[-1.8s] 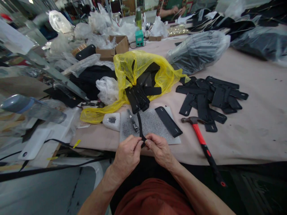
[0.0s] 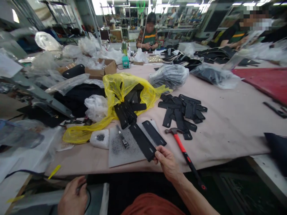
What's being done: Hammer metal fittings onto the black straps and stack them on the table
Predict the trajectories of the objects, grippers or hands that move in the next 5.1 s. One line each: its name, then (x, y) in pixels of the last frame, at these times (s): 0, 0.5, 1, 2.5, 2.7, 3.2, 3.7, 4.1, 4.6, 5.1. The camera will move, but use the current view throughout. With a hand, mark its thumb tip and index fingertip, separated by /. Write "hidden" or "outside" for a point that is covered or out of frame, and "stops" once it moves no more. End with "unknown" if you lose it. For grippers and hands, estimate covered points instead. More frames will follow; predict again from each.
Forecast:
black slotted strap: (143, 142) (154, 136) (154, 137) (147, 133) (144, 133) (145, 132) (149, 144) (151, 144) (146, 141) (146, 141)
metal punch tool: (122, 137) (122, 137) (122, 137) (120, 135) (120, 131) (136, 124) (136, 122) (139, 126) (138, 124) (137, 124)
left hand: (84, 183)/(84, 178) (84, 173)/(85, 170) (103, 155)/(107, 151) (125, 140)/(123, 140) (127, 137)/(125, 136) (142, 130)/(139, 127) (141, 126)/(141, 124) (144, 130)/(145, 128) (144, 128)/(145, 126) (142, 127)/(143, 126)
right hand: (156, 152)/(155, 154) (168, 144)/(170, 142) (162, 144)/(165, 146) (153, 138)/(154, 139) (149, 138)/(150, 137) (150, 143)/(149, 136) (156, 156)/(154, 150) (154, 145)/(153, 140) (143, 143)/(146, 132) (142, 162)/(144, 139)

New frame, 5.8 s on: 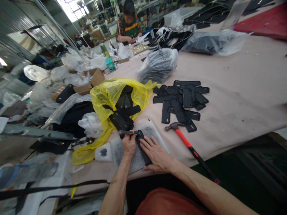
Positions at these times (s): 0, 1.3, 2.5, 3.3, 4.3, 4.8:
metal punch tool: (128, 133) (136, 130) (138, 129) (134, 134) (135, 129) (137, 129)
red and black claw hammer: (191, 149) (191, 149) (191, 149) (191, 149) (187, 153) (184, 148)
right hand: (144, 170)/(139, 144) (142, 166)/(139, 145) (172, 139)/(172, 134) (130, 128)/(129, 125) (185, 150)/(185, 147) (182, 144)/(183, 153)

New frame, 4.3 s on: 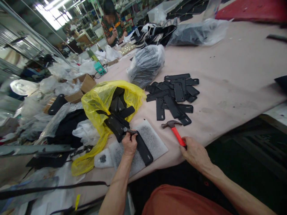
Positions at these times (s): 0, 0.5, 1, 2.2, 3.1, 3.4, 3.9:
metal punch tool: (130, 131) (133, 131) (133, 130) (131, 131) (123, 135) stops
red and black claw hammer: (184, 147) (180, 143) (156, 127) (177, 132) (181, 134) stops
right hand: (182, 145)/(182, 141) (177, 140)/(179, 149) (148, 133)/(158, 136) (164, 139)/(162, 129) (146, 169)/(140, 146) (145, 169)/(140, 146) (142, 148)/(139, 142)

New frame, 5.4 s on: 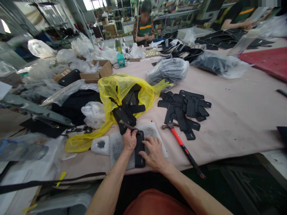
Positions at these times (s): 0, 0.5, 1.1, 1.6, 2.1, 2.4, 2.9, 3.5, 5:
metal punch tool: (129, 126) (133, 125) (135, 125) (136, 130) (137, 128) (135, 129) (137, 129) (138, 129) (140, 130)
left hand: (135, 130)/(136, 129) (138, 130)/(139, 128) (139, 130)/(141, 129) (139, 133)/(141, 131) stops
right hand: (141, 151)/(142, 141) (139, 160)/(139, 143) (139, 159)/(140, 143) (137, 170)/(139, 146) (143, 157)/(139, 149) (143, 157)/(139, 150) (144, 158)/(139, 149) (143, 158)/(139, 149) (179, 143)/(181, 148)

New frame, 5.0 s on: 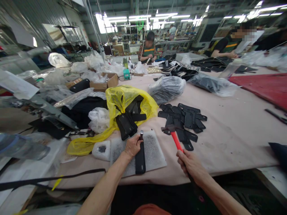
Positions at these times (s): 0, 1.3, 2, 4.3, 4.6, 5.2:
metal punch tool: (141, 136) (141, 137) (138, 134) (127, 133) stops
red and black claw hammer: (181, 153) (171, 145) (176, 152) stops
left hand: (141, 140)/(142, 138) (140, 139)/(141, 140) (140, 138)/(141, 137) (134, 137)/(134, 136) stops
right hand: (178, 150)/(179, 155) (169, 147)/(173, 152) (143, 163)/(143, 149) unknown

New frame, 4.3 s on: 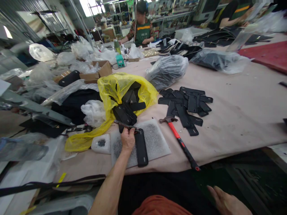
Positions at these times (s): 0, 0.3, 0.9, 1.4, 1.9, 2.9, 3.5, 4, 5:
black slotted strap: (141, 148) (141, 148) (139, 148) (145, 140) (146, 140) (144, 131) (143, 128) stops
metal punch tool: (126, 125) (126, 126) (126, 126) (127, 126) (126, 125) (134, 127) (129, 128) stops
left hand: (133, 128)/(134, 128) (133, 128)/(133, 128) (133, 128)/(134, 128) (134, 129)/(135, 128) (134, 129)/(134, 127) (140, 132)/(141, 130) (137, 131)/(138, 130) (135, 130)/(136, 129) (137, 129)/(138, 128)

